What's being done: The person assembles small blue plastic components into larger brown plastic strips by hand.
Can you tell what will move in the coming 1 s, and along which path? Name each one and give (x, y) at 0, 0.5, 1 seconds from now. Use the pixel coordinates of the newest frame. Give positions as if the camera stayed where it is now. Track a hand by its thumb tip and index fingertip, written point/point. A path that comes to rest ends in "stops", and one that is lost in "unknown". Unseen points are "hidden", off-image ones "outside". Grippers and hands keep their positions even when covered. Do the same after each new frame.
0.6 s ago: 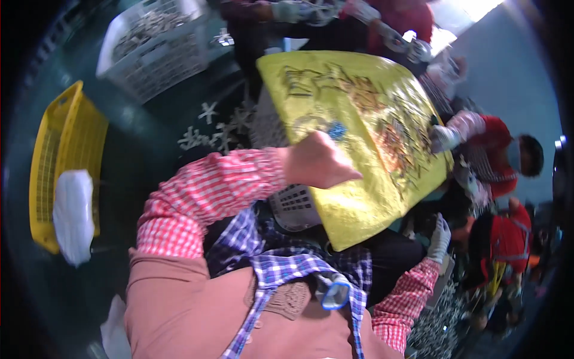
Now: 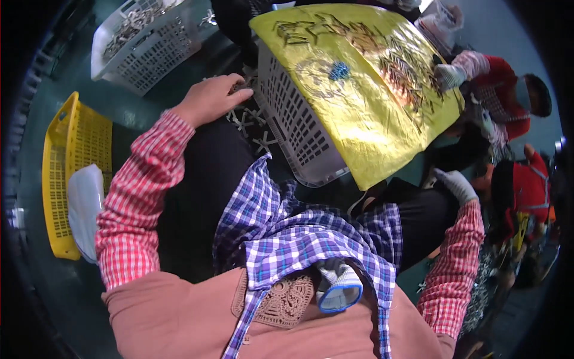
left hand: (238, 88)/(230, 76) (220, 153)/(227, 132) (231, 156)/(238, 151)
right hand: (430, 167)/(435, 178) (421, 207)/(423, 193) (430, 215)/(427, 203)

